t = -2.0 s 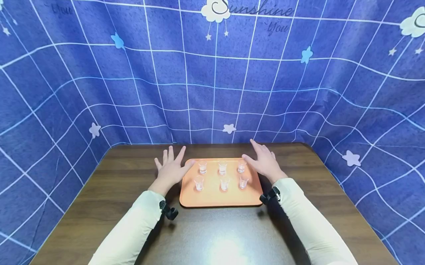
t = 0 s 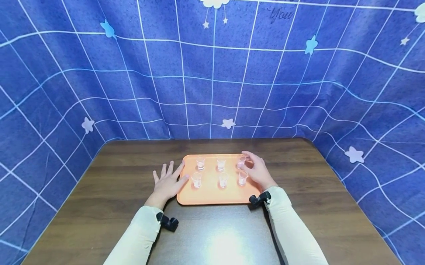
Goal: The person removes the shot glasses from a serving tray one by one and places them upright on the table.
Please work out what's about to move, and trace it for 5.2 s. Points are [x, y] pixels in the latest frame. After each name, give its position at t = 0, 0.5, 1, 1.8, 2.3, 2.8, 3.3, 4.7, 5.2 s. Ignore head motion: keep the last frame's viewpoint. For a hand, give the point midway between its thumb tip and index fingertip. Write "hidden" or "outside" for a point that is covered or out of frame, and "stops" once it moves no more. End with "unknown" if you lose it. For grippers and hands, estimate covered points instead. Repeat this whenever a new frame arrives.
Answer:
clear shot glass: [241, 163] [241, 163] [242, 162] [249, 158] [259, 158] [268, 160] [272, 162] [290, 163] [291, 163]
right hand: [236, 159] [236, 160] [236, 160] [243, 157] [254, 156] [263, 158] [268, 160] [286, 160] [287, 160]

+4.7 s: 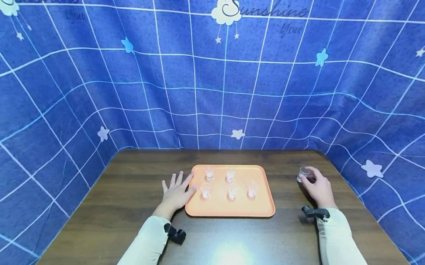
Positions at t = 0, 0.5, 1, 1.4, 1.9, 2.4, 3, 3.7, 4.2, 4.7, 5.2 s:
right hand: [298, 172] [299, 172] [302, 169] [294, 169] [282, 173] [273, 176] [264, 180] [256, 183] [253, 185] [248, 186] [247, 189]

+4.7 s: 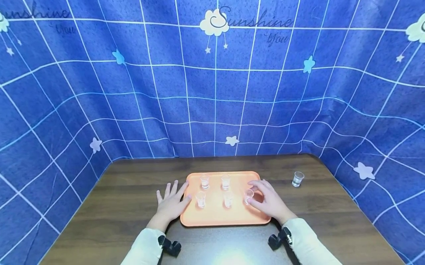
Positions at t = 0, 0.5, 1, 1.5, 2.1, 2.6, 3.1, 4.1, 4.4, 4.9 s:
clear shot glass: [248, 197] [248, 197] [248, 196] [248, 195] [249, 195] [250, 193] [256, 189] [264, 181] [267, 179] [270, 180]
right hand: [243, 193] [242, 195] [242, 197] [242, 197] [243, 195] [244, 193] [250, 187] [259, 179] [262, 178] [265, 179]

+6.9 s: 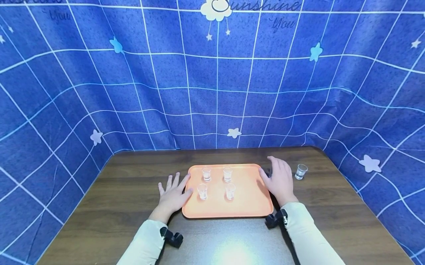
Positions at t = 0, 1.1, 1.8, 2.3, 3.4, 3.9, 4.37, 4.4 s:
clear shot glass: [227, 175] [227, 175] [227, 175] [227, 175] [228, 175] [230, 175] [239, 176] [240, 176]
right hand: [260, 163] [235, 166] [225, 169] [222, 171] [222, 172] [225, 172] [233, 174] [234, 174]

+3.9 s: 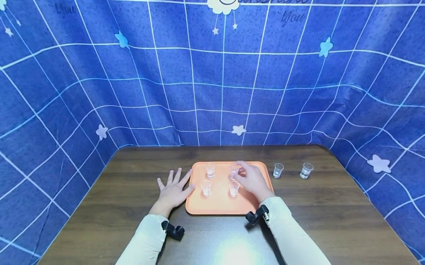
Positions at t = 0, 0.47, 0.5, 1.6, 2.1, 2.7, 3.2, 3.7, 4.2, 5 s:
clear shot glass: [234, 172] [243, 174] [244, 174] [272, 178] [286, 183] [293, 185] [298, 184] [307, 185] [310, 185] [311, 185]
right hand: [229, 169] [237, 171] [238, 171] [266, 178] [282, 180] [289, 182] [294, 182] [303, 182] [306, 183] [307, 181]

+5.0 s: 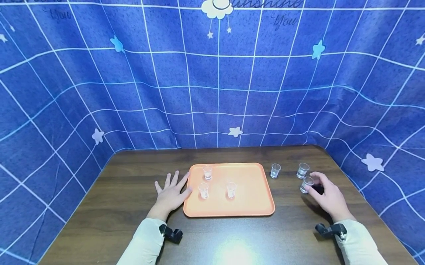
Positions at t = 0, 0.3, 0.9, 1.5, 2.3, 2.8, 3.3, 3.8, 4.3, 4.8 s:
right hand: [303, 180] [309, 176] [309, 169] [281, 166] [239, 177] [231, 181] [228, 187] [226, 190] stops

